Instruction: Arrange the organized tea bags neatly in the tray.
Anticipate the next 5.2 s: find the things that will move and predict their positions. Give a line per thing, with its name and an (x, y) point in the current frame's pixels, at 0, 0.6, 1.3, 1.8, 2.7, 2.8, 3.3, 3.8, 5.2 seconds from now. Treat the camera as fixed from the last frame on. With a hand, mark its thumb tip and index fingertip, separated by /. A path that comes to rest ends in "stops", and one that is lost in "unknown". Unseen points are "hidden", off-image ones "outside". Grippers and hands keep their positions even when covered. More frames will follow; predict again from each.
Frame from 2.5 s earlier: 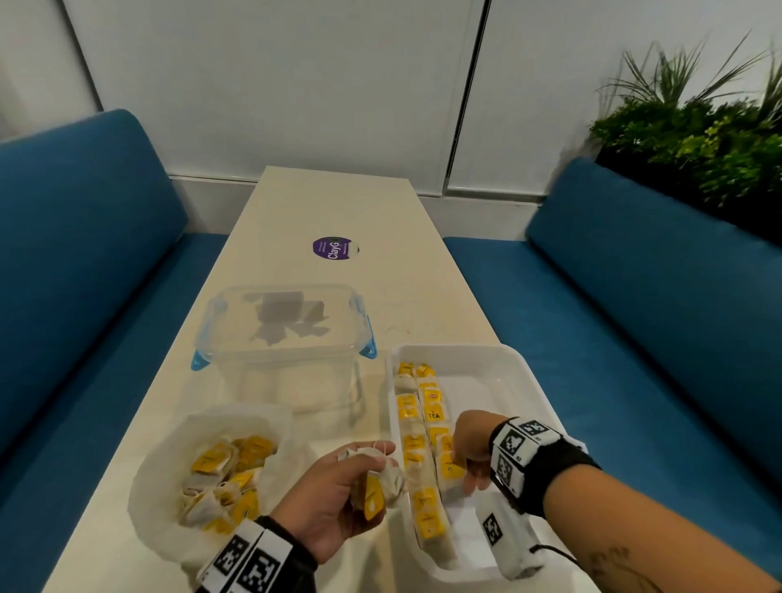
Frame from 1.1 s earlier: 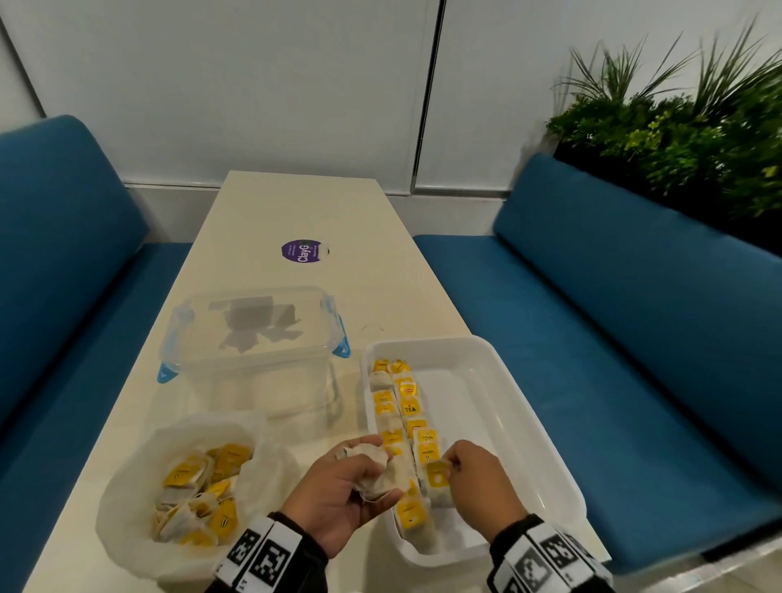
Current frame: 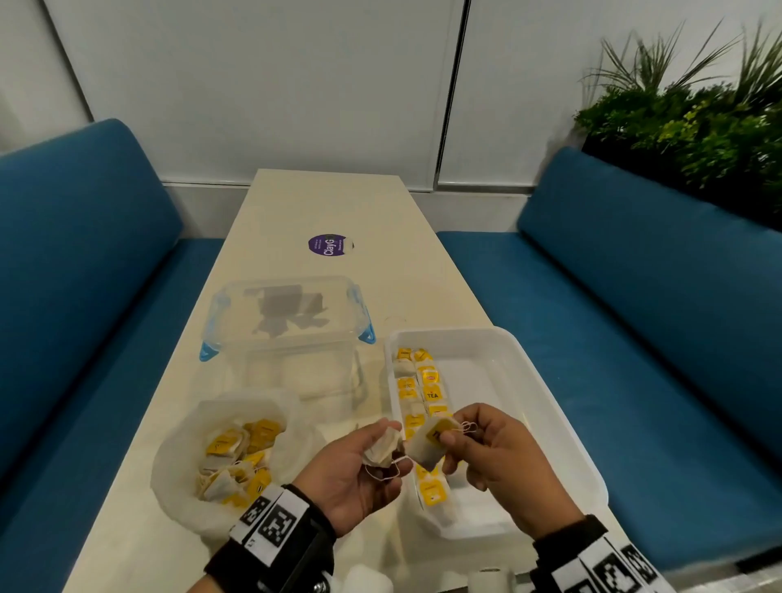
small bunch of tea bags: (384, 450) (377, 467) (384, 458) (381, 459) hidden hidden hidden hidden hidden
yellow-tagged tea bag: (430, 440) (478, 470) hidden hidden (456, 464) stops
yellow-tagged tea bag: hidden hidden hidden (392, 453) (462, 495) stops
yellow-tagged tea bag: hidden hidden hidden hidden (409, 435) (414, 437) (433, 392) (464, 349) (439, 357)
left hand: (390, 421)/(404, 429) (384, 450)/(399, 440) (376, 425)/(405, 433) (375, 431)/(397, 435) (411, 444)/(409, 438) (413, 439)/(411, 441) (425, 395)/(426, 399) (419, 472)/(410, 407) (217, 456)/(227, 435)
right hand: (439, 435)/(443, 436) (478, 456)/(482, 471) (433, 442)/(437, 429) (401, 449)/(400, 450) (462, 472)/(464, 478) (461, 470)/(466, 464) (432, 394)/(441, 406) (471, 353)/(470, 353) (223, 445)/(215, 435)

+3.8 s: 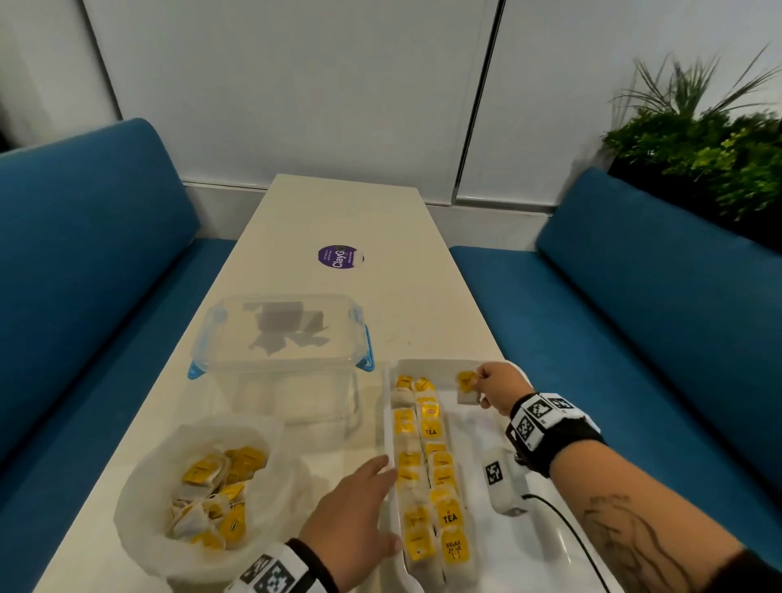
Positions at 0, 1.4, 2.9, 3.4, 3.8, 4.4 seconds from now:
yellow-tagged tea bag: (468, 385) (442, 387) stops
handful of tea bags: hidden hidden hidden (231, 442) (301, 415) (412, 459)
left hand: (406, 526)/(404, 449) (190, 488)/(206, 464) (158, 511)/(196, 443) (164, 499)/(191, 447) (260, 371)/(316, 377) (412, 433)/(428, 412)
right hand: (475, 389)/(474, 389) (195, 480)/(190, 466) (198, 502)/(205, 489) (220, 473)/(214, 448) (288, 440)/(267, 402) (427, 438)/(434, 420)

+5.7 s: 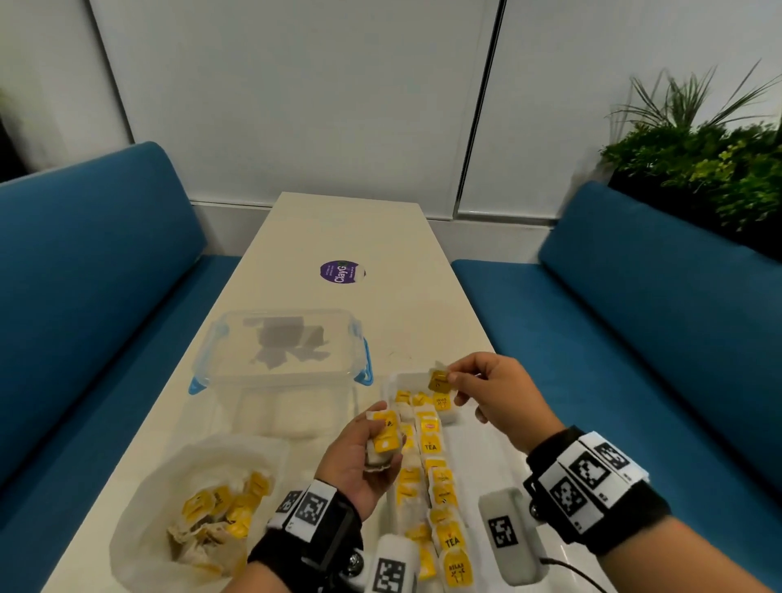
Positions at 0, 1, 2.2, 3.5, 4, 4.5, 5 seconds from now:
handful of tea bags: (384, 438) (393, 446) (404, 453) (405, 463) (394, 465) (413, 460) (421, 460)
yellow-tagged tea bag: (440, 380) (446, 411) stops
yellow-tagged tea bag: hidden hidden hidden hidden hidden (425, 458) (430, 437)
left hand: (388, 417)/(390, 402) (402, 425)/(401, 431) (413, 449)/(412, 421) (408, 456)/(415, 435) (406, 464)/(405, 431) (422, 430)/(422, 421) (430, 443)/(437, 447)
right hand: (451, 375)/(446, 379) (449, 388)/(454, 387) (467, 418)/(466, 420) (472, 425)/(471, 429) (456, 439)/(470, 440) (422, 462)/(433, 447) (433, 443)/(441, 437)

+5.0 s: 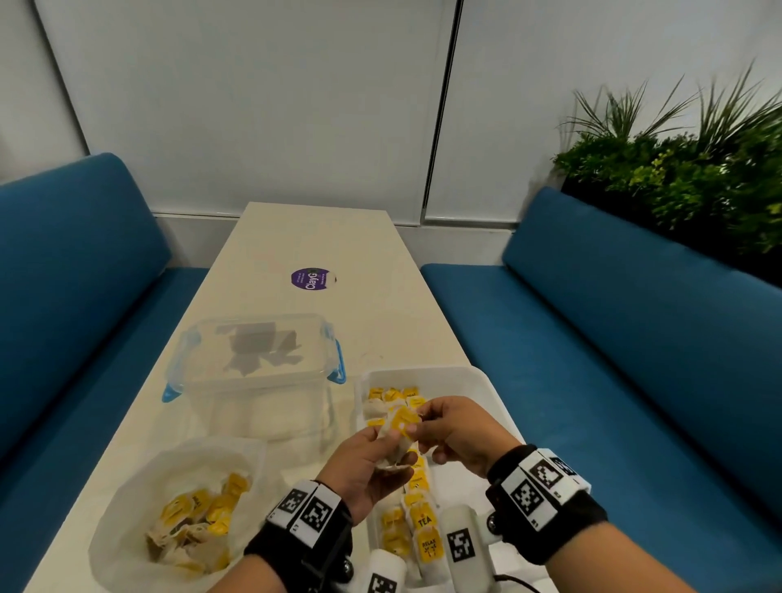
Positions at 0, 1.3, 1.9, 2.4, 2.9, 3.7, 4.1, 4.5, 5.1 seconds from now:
yellow-tagged tea bag: (401, 425) hidden hidden (429, 451) (429, 451) hidden hidden hidden hidden
yellow-tagged tea bag: hidden (380, 446) (390, 446) (440, 432) (439, 465) (440, 474) stops
left hand: (400, 431)/(407, 433) (386, 433)/(399, 433) (384, 418)/(407, 430) (375, 445)/(376, 429) (366, 493)/(375, 448) (166, 527)/(183, 489) (145, 531)/(171, 466) (149, 529)/(169, 470) (158, 530)/(168, 465)
right hand: (403, 430)/(410, 424) (391, 479)/(386, 440) (393, 443)/(400, 431) (447, 416)/(445, 418) (439, 465)/(444, 463) (174, 543)/(198, 512) (171, 545)/(199, 504) (172, 531)/(184, 522) (202, 466)/(199, 456)

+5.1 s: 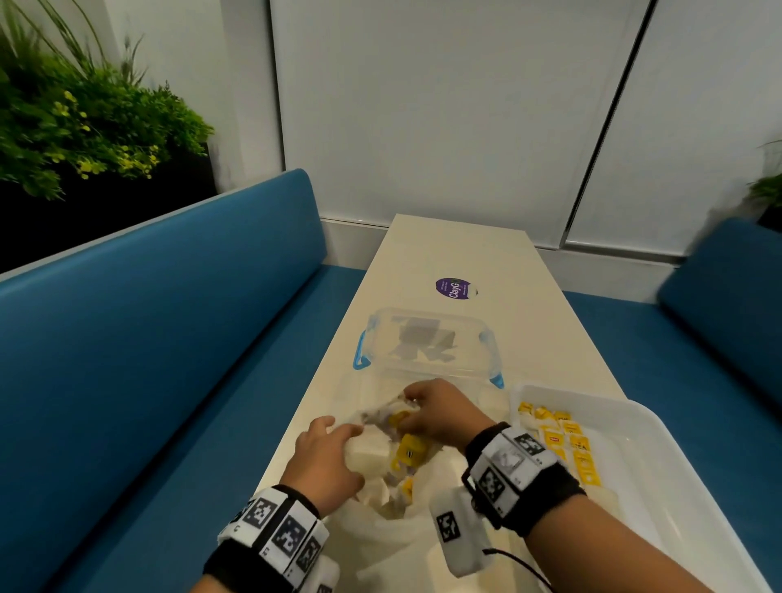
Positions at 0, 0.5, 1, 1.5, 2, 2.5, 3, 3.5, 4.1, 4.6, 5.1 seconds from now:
large bunch of tea bags: (401, 434) (488, 384) (560, 445) (580, 460) (554, 464) (544, 479) (552, 502) (586, 499) (584, 495) (554, 483) (564, 515)
yellow-tagged tea bag: hidden hidden hidden hidden (611, 433) (646, 527) (611, 518) (642, 510) stops
yellow-tagged tea bag: hidden hidden hidden hidden hidden hidden hidden (600, 450) (628, 453) (658, 462) (615, 539)
yellow-tagged tea bag: hidden hidden hidden hidden hidden hidden hidden hidden hidden (587, 440) (602, 471)
left hand: (356, 468)/(362, 419) (459, 341)/(507, 359) (548, 396)/(584, 416) (598, 425)/(621, 424) (563, 423)/(592, 436) (551, 439)/(564, 456) (565, 457)/(575, 480) (594, 454)/(613, 485) (595, 449)/(608, 459) (562, 448)/(570, 456) (574, 481)/(585, 489)
right hand: (397, 425)/(396, 417) (487, 385)/(480, 364) (587, 419)/(587, 396) (619, 440)/(608, 423) (619, 434)/(622, 434) (640, 504)/(633, 510) (605, 497)/(617, 500) (598, 457)/(611, 462) (623, 445)/(616, 444) (655, 456)/(651, 454) (621, 542)/(604, 516)

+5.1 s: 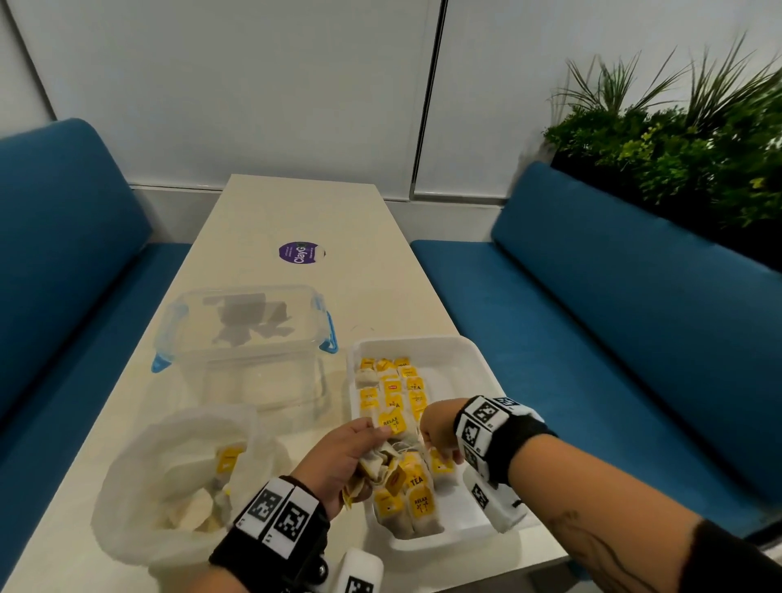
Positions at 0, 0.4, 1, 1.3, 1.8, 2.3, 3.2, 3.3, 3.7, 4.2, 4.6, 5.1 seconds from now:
large bunch of tea bags: (382, 466) (379, 471) (389, 460) (392, 461) (403, 457) (414, 460) (392, 457) (394, 458) (399, 442) (385, 430) (378, 418) (383, 411)
yellow-tagged tea bag: (393, 423) (396, 431) (464, 474) (448, 487) (453, 488) (453, 488) (453, 488) (453, 488) (453, 488) hidden hidden hidden
yellow-tagged tea bag: hidden hidden hidden hidden hidden (435, 426) (455, 505) (453, 502) (453, 494) stops
yellow-tagged tea bag: hidden hidden hidden hidden hidden hidden hidden hidden hidden (408, 432) (402, 414) (403, 396)
left hand: (391, 430)/(399, 436) (395, 437)/(400, 443) (400, 424)/(405, 429) (399, 427)/(410, 432) (408, 410)/(420, 425) (430, 413)/(442, 431) (405, 422)/(399, 430) (403, 428)/(400, 435) (387, 395)/(420, 427) (370, 386)/(404, 412) (386, 369)/(405, 391) (391, 371)/(406, 375)
right hand: (448, 462)/(437, 443) (412, 400)/(429, 414) (466, 463)/(464, 465) (447, 472)/(454, 462) (448, 424)/(470, 428) (434, 410)/(434, 418) (469, 499)/(467, 506) (461, 492)/(457, 479) (420, 432)/(405, 411) (402, 427)/(412, 418) (400, 409)/(419, 401) (407, 401)/(419, 403)

